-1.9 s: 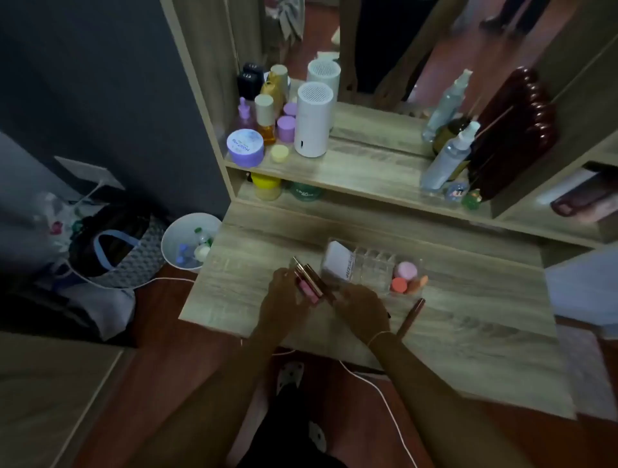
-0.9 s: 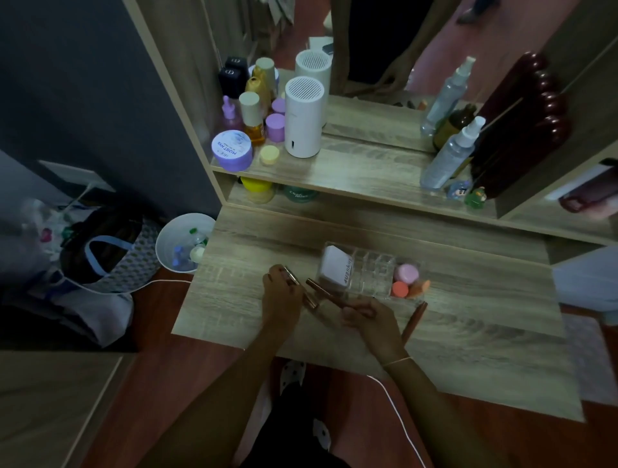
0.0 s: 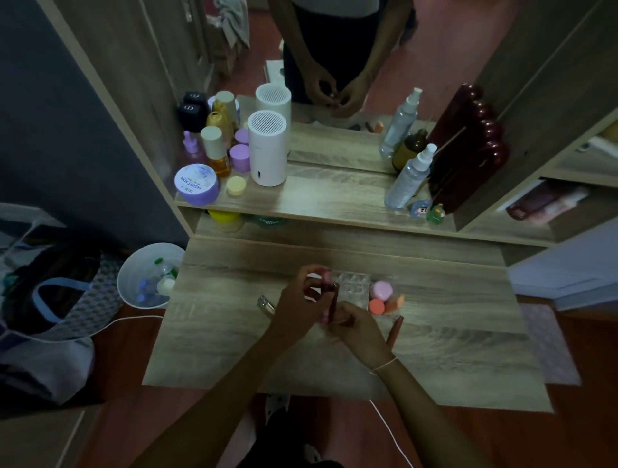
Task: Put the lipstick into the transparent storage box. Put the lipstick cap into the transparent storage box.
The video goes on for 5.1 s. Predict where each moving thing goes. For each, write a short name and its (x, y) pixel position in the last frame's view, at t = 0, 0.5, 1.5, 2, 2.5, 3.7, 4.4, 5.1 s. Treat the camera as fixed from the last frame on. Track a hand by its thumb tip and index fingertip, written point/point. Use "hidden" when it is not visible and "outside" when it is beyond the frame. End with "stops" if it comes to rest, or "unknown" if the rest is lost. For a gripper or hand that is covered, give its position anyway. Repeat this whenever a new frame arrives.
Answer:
pink lipstick: (325, 284) (346, 267) (339, 271) stops
slim brown lip gloss tube: (333, 302) (350, 290) (364, 273) (363, 276) (357, 275) stops
slim reddish-brown lip gloss tube: (394, 332) (394, 332) (394, 332) (394, 332) (394, 332) (394, 332) (398, 336) (409, 339)
left hand: (330, 295)/(326, 272) (347, 281)/(349, 256) (339, 277)/(342, 266) (336, 282)/(332, 263) (343, 336)/(336, 307) (340, 338)/(340, 312) (367, 348)/(374, 337) (348, 360)/(356, 342)
right hand: (326, 325)/(326, 317) (341, 302)/(337, 293) (360, 291)/(359, 286) (376, 284)/(371, 278) (364, 275)/(362, 271) (373, 273)/(376, 256) (388, 328)/(413, 312) (400, 329)/(407, 319)

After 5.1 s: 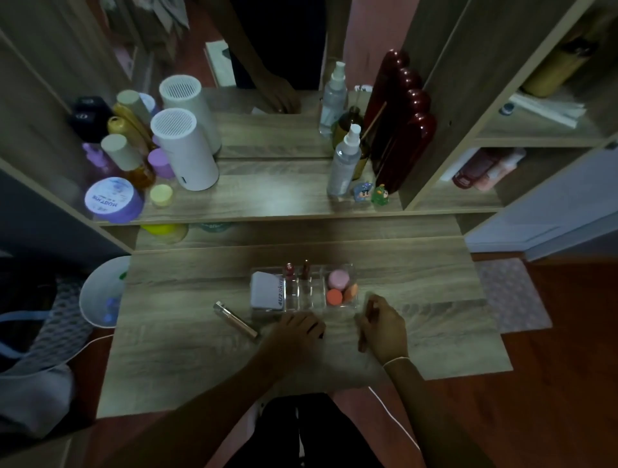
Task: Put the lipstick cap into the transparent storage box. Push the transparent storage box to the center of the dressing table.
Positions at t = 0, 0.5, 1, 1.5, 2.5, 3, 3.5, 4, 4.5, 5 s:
slim reddish-brown lip gloss tube: (365, 327) (348, 266) (325, 263) (321, 265) stops
black lipstick with silver band: (316, 329) (301, 293) (289, 283) stops
gold cosmetic tube: (237, 320) (237, 320) (237, 320) (237, 320) (237, 320) (237, 320) (219, 318) (229, 324) (320, 298) (312, 293)
left hand: (311, 355)/(317, 336) (307, 297)/(303, 285) (295, 285)/(295, 274) (291, 289)/(294, 279) (290, 308)/(289, 292) (208, 336)/(189, 323) (201, 358)/(175, 334) (207, 362)/(182, 336) (269, 345)/(259, 313) (273, 341)/(268, 310)
right hand: (359, 316)/(366, 305) (347, 262)/(360, 239) (322, 266)/(321, 253) (320, 274)/(317, 264) (317, 278)/(321, 256) (226, 312)/(226, 294) (217, 315)/(218, 310) (222, 332)/(219, 322) (317, 313)/(314, 302) (309, 300)/(312, 296)

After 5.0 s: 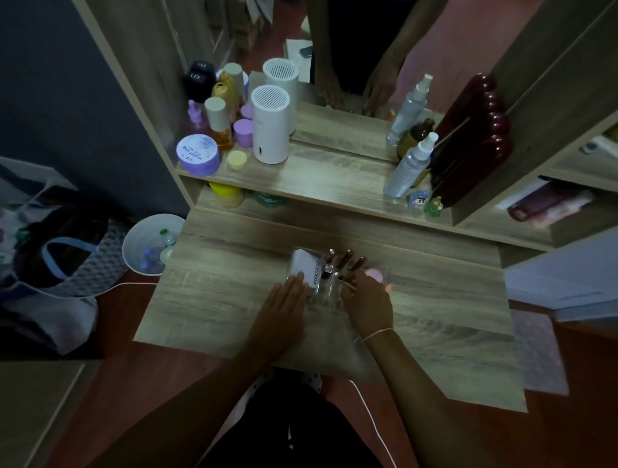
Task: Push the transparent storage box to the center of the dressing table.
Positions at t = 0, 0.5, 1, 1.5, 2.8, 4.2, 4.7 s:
gold cosmetic tube: (346, 283) (346, 278) (344, 271) (345, 267) (461, 262) stops
transparent storage box: (339, 277) (339, 277) (339, 277) (339, 277) (339, 278) (417, 275) (431, 271)
left hand: (301, 317)/(302, 288) (301, 315)/(303, 287) (303, 316)/(301, 286) (303, 313)/(300, 285) (302, 311)/(284, 287) (376, 306)/(367, 276) (390, 303)/(385, 272)
right hand: (345, 287)/(347, 284) (342, 282)/(347, 280) (342, 278)/(347, 276) (344, 270)/(346, 266) (358, 322)/(381, 304) (439, 314)/(461, 301) (450, 310)/(476, 296)

